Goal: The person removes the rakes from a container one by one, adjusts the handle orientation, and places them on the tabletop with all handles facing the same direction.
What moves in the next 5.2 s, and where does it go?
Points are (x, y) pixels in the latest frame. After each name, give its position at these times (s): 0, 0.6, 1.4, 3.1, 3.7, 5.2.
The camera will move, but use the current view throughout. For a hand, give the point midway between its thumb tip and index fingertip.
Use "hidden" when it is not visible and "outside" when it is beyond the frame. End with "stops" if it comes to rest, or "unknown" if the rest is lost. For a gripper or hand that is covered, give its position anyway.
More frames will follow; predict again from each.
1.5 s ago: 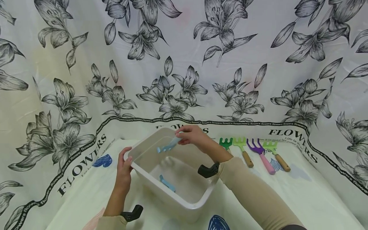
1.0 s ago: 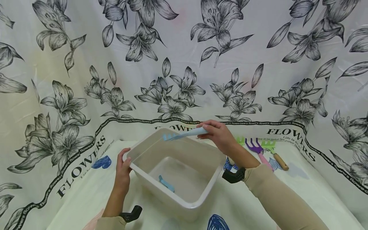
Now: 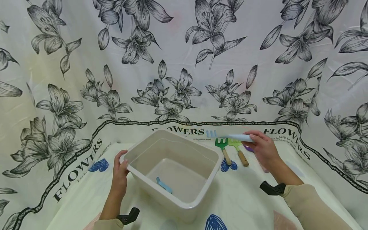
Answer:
light blue toy rake: (233, 136) (258, 143) (289, 153) (295, 162) (292, 158) (290, 160)
right hand: (245, 135) (269, 143) (294, 152) (313, 174) (291, 155) (220, 131)

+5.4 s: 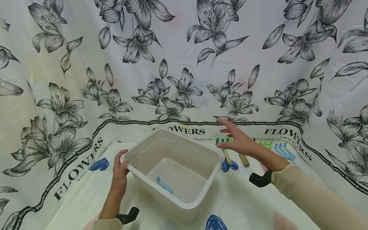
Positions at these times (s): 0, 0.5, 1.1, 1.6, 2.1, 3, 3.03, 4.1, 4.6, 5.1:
light blue toy rake: (169, 190) (169, 190) (169, 190) (169, 190) (169, 190) (169, 190) (169, 190) (167, 185) (168, 171) (176, 161)
right hand: (214, 132) (192, 138) (169, 146) (152, 160) (150, 178) (161, 201) (161, 201) (158, 191) (165, 169) (178, 156)

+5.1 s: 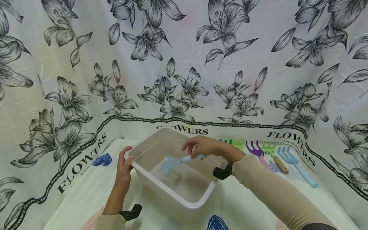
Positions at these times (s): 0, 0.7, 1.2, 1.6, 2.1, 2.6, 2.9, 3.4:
light blue toy rake: (184, 160) (209, 141) (227, 139) (235, 155) (246, 174) (249, 186) (246, 189) hidden
right hand: (183, 155) (211, 141) (229, 142) (236, 157) (243, 172) (246, 187) (243, 193) unknown

